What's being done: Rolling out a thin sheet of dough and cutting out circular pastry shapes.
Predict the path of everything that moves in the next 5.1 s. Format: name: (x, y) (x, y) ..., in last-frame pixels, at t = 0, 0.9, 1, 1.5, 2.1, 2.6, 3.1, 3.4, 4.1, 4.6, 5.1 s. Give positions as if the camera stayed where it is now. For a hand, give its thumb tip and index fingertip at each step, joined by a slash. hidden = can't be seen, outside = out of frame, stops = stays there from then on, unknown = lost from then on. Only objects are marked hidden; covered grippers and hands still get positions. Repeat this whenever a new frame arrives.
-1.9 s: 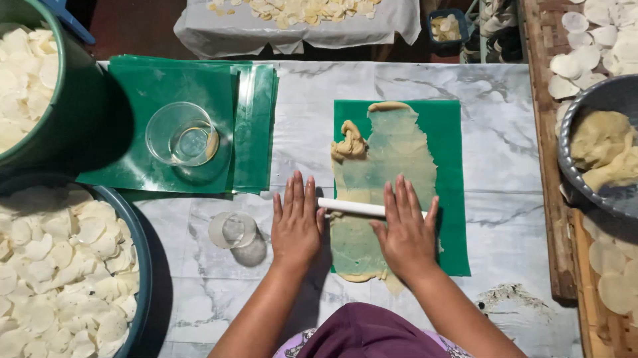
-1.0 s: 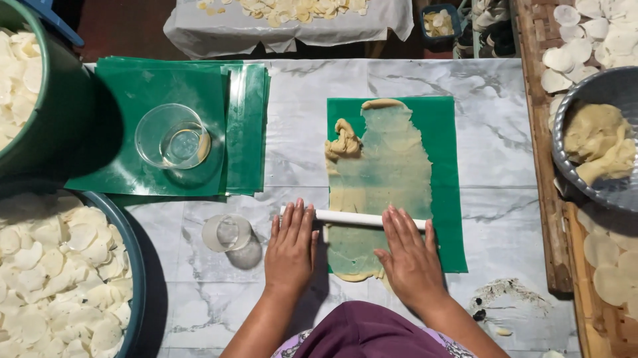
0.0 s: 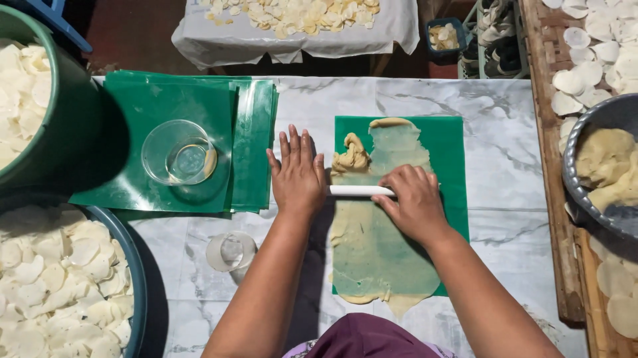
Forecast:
white rolling pin: (359, 191) (353, 155) (352, 162) (349, 159) (348, 156) (355, 176) (351, 152) (351, 154) (369, 183) (362, 179) (358, 164)
left hand: (323, 155)/(305, 133) (310, 120)/(290, 99) (310, 129)/(292, 108) (315, 122)/(297, 103) (315, 119)/(299, 100) (315, 165)/(300, 144) (324, 118)/(302, 103) (296, 111)/(293, 98) (317, 160)/(300, 138) (311, 154)/(292, 130) (308, 123)/(285, 101)
right hand: (374, 202)/(382, 186) (373, 163)/(373, 146) (373, 171)/(370, 150) (360, 137)/(381, 111) (362, 135)/(378, 108) (363, 183)/(381, 153) (358, 134)/(380, 103) (369, 162)/(369, 148) (362, 172)/(381, 145) (353, 167)/(371, 138) (362, 134)/(381, 106)

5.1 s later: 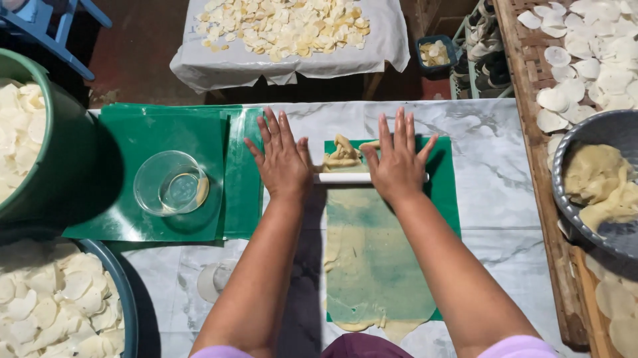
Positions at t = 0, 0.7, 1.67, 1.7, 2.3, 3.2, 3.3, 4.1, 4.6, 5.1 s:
white rolling pin: (359, 178) (358, 208) (357, 182) (357, 180) (347, 162) (344, 144) (344, 144) (343, 140) (347, 156) (357, 194)
left hand: (305, 137)/(280, 114) (309, 206)/(285, 179) (305, 153)/(281, 132) (305, 150)/(281, 129) (304, 144)/(287, 126) (303, 100)/(281, 84) (304, 99)/(282, 83) (302, 105)/(282, 86) (301, 140)/(282, 119) (311, 187)/(288, 161)
right hand: (363, 147)/(382, 117) (359, 214)/(381, 179) (369, 191)/(361, 175) (370, 188)/(361, 174) (348, 172)/(372, 136) (357, 108)/(380, 83) (358, 108)/(381, 85) (353, 114)/(374, 89) (354, 155)/(371, 125) (357, 215)/(379, 181)

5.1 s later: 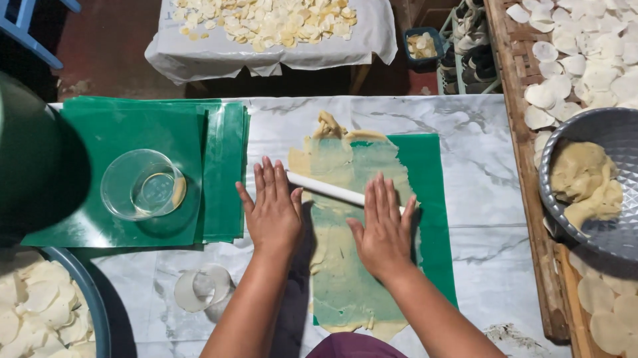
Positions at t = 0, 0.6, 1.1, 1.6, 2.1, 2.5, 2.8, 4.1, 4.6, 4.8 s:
white rolling pin: (347, 196) (343, 184) (346, 196) (345, 231) (348, 258) (342, 221) (344, 221) (345, 269) (349, 281) (349, 305)
left hand: (301, 190)/(277, 164) (302, 186)/(283, 162) (308, 155)/(286, 127) (301, 224)/(283, 194) (308, 248)/(295, 216) (298, 181)/(279, 153) (301, 181)/(278, 155) (307, 255)/(294, 224) (311, 265)/(297, 233) (312, 308)/(299, 275)
right hand: (347, 217)/(368, 183) (353, 194)/(353, 166) (355, 168)/(371, 136) (360, 223)/(379, 196) (361, 256)/(381, 223) (350, 192)/(370, 159) (350, 189)/(366, 157) (361, 256)/(374, 224) (365, 262)/(371, 232) (373, 308)/(381, 275)

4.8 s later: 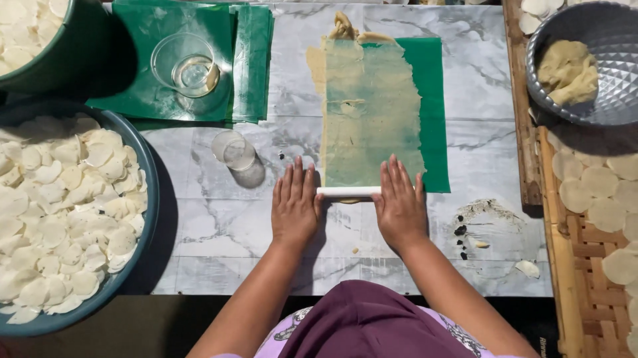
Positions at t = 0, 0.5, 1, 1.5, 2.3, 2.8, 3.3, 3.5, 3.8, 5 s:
white rolling pin: (353, 192) (361, 205) (368, 147) (361, 97) (368, 114) (372, 71) (374, 63) (373, 59) (373, 50) (355, 84)
small lump of dough: (342, 27) (342, 27) (342, 27) (342, 27) (342, 27) (342, 27) (342, 27) (342, 27) (342, 27) outside
left hand: (320, 195)/(310, 167) (306, 211)/(314, 195) (330, 142)/(314, 121) (326, 45)/(308, 25) (338, 118)/(329, 96) (342, 41)/(324, 22) (348, 32)/(323, 10) (345, 25)/(321, 4) (340, 7)/outside (358, 66)/(348, 48)
right hand: (375, 193)/(382, 164) (391, 212)/(382, 195) (365, 153)/(390, 122) (378, 50)/(394, 28) (402, 129)/(388, 109) (384, 40)/(396, 16) (385, 34)/(400, 8) (385, 34)/(400, 8) (385, 10)/outside outside

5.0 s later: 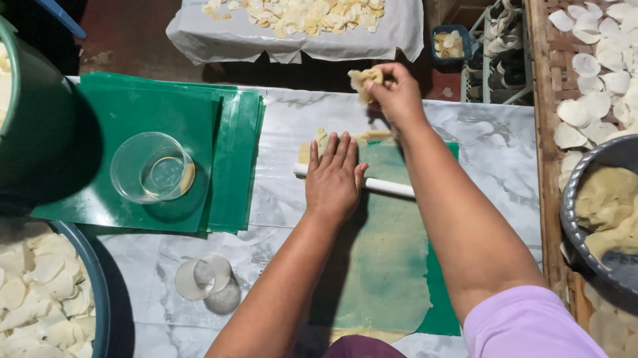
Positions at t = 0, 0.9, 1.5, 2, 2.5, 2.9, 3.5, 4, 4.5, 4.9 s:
white rolling pin: (359, 182) (359, 179) (359, 174) (408, 236) (417, 245) (421, 228) (424, 245) (420, 248) (423, 226) (423, 248)
small lump of dough: (366, 82) (421, 241) (430, 245) (439, 248) stops
left hand: (364, 165)/(354, 141) (354, 186)/(356, 165) (356, 180)/(353, 166) (413, 238)/(415, 228) (408, 233)/(394, 201) (411, 204)/(394, 172) (409, 222)/(396, 188) (395, 227)/(383, 194) (398, 182)/(380, 152) (401, 235)/(390, 201)
right hand: (366, 84)/(372, 72) (407, 243)/(447, 223) (383, 254)/(426, 217) (438, 244)/(455, 239) (454, 243)/(463, 227) (442, 209)/(472, 181) (456, 235)/(463, 248) (450, 246)/(472, 220) (449, 188)/(474, 161) (452, 241)/(469, 212)

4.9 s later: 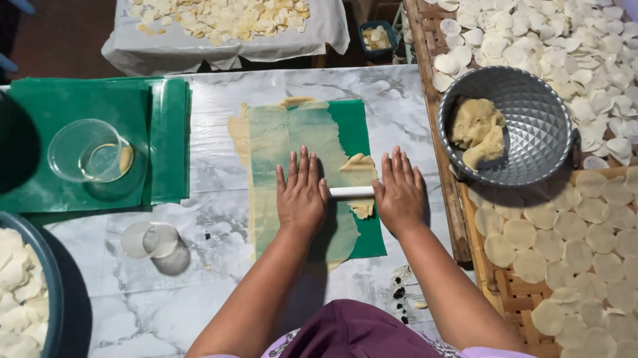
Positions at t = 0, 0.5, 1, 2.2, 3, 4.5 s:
white rolling pin: (349, 192) (347, 201) (343, 196) (344, 209) (341, 166) (384, 163)
left hand: (325, 181)/(314, 155) (322, 208)/(312, 183) (317, 177)/(303, 158) (318, 209)/(303, 183) (309, 124)/(287, 105) (357, 202)/(351, 200)
right hand: (373, 182)/(384, 157) (377, 211)/(375, 192) (356, 181)/(365, 155) (367, 206)/(381, 179) (357, 121)/(371, 97) (419, 209)/(424, 193)

